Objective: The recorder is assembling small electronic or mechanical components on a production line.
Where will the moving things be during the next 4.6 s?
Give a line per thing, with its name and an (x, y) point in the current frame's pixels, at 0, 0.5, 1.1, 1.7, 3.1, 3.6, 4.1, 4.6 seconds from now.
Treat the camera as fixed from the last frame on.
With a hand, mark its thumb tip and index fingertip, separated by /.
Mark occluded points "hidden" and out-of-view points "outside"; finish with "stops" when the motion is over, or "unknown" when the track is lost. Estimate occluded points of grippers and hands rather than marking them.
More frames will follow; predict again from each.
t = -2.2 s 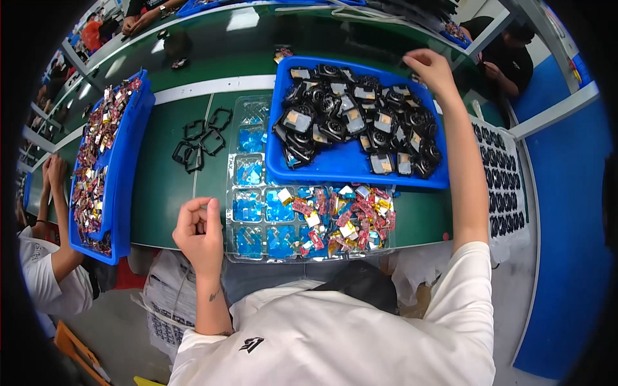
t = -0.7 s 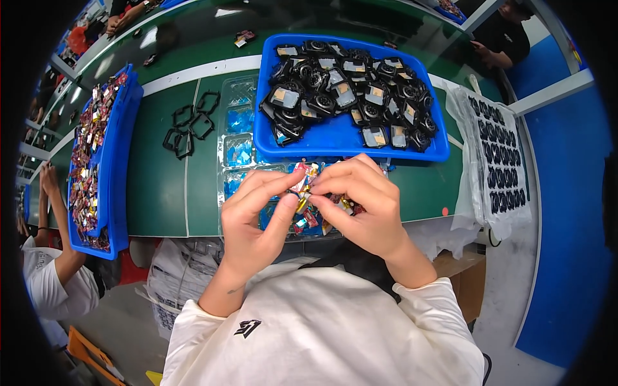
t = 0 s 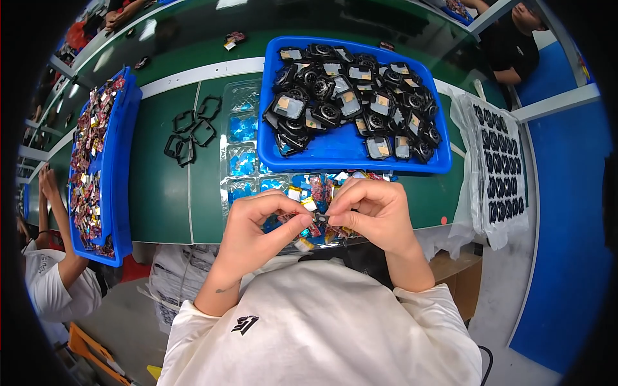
red circuit board with battery and wires: (318, 220) (316, 211) (316, 211) (288, 209) (303, 199) (311, 199) (320, 201) (330, 214)
black plastic watch case: (378, 148) (378, 148) (378, 148) hidden (333, 188) (327, 189) (326, 190) (335, 189)
left hand: (306, 220)/(305, 215) (303, 213)/(301, 212) (306, 214)/(306, 209) (291, 212)/(292, 209) (319, 195)/(318, 192) (314, 190)/(312, 189) (315, 191)/(313, 191) (313, 202)/(313, 190)
right hand: (333, 218)/(333, 211) (329, 214)/(328, 203) (324, 214)/(322, 211) (341, 199)/(344, 186) (339, 189)/(336, 161) (328, 197)/(326, 173) (330, 193)/(326, 176) (340, 183)/(337, 165)

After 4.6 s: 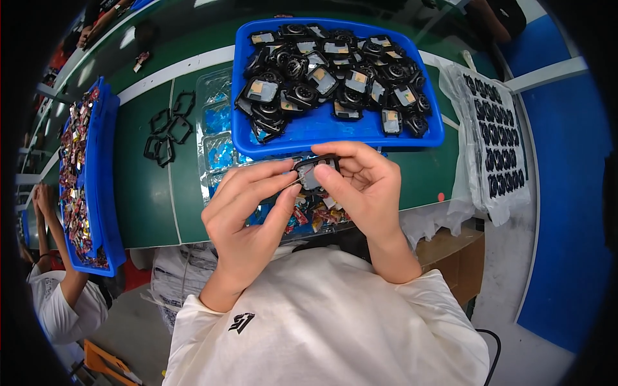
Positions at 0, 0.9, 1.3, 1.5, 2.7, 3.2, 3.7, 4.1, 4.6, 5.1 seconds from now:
red circuit board with battery and wires: (307, 201) (301, 197) (355, 77) (385, 15) (365, 17) stops
black plastic watch case: (316, 173) (312, 186) (368, 67) (389, 10) hidden hidden hidden hidden hidden hidden
red circuit board with battery and wires: hidden hidden hidden hidden (302, 180) (301, 200) (277, 173) (287, 183) (278, 171) (287, 178)
left hand: (294, 189)/(292, 175) (299, 196)/(286, 175) (295, 201)/(283, 198) (304, 212)/(295, 216) (292, 185)/(290, 170) (295, 206)/(288, 196) (265, 176)/(259, 172) (274, 184)/(267, 181) (253, 169)/(251, 176) (275, 189)/(264, 181)
right hand: (320, 165)/(316, 146) (312, 194)/(311, 175) (365, 65)/(365, 56) (387, 8)/(391, 10) (319, 185)/(321, 177) (314, 200)/(315, 194) (311, 197)/(302, 147) (307, 181)/(303, 167) (295, 194)/(290, 159) (307, 167)/(305, 169)

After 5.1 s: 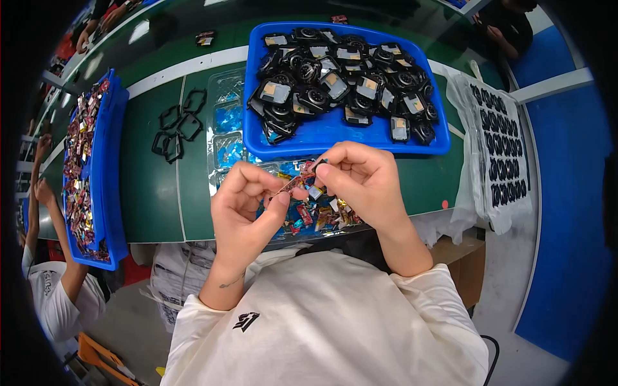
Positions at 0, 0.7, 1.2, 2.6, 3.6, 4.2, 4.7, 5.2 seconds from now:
red circuit board with battery and wires: (297, 179) (299, 199) (287, 193) (289, 195) (282, 194) (305, 192) (316, 194) (319, 197)
left hand: (285, 190)/(275, 182) (305, 204)/(304, 199) (282, 197)/(281, 193) (314, 188)/(311, 184) (306, 182)/(305, 180) (312, 193)/(307, 176) (312, 204)/(300, 199) (315, 196)/(300, 195)
right hand: (317, 170)/(315, 172) (327, 194)/(323, 198) (326, 181)/(315, 161) (336, 173)/(333, 149) (319, 184)/(318, 163) (332, 172)/(334, 149) (324, 180)/(328, 164) (326, 192)/(334, 178)

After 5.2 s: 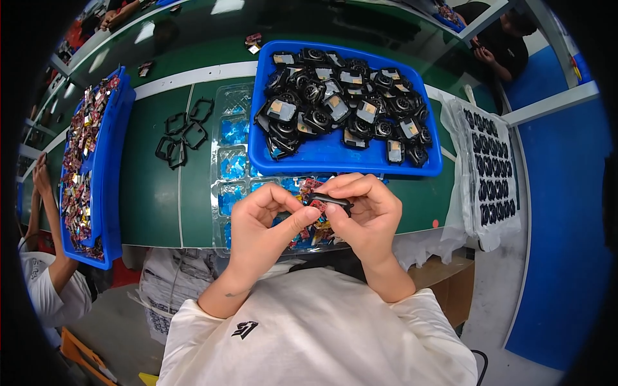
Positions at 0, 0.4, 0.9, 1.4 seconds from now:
red circuit board with battery and wires: (318, 211) (308, 206) (362, 43) (355, 42)
black plastic watch case: (330, 201) (326, 202) (369, 39) (358, 44)
left hand: (314, 210)/(300, 208) (306, 211)/(289, 210) (303, 219)/(294, 223) (293, 203)/(289, 192)
right hand: (326, 207)/(333, 194) (321, 210)/(324, 193) (362, 38)/(371, 40) (387, 54)/(369, 25)

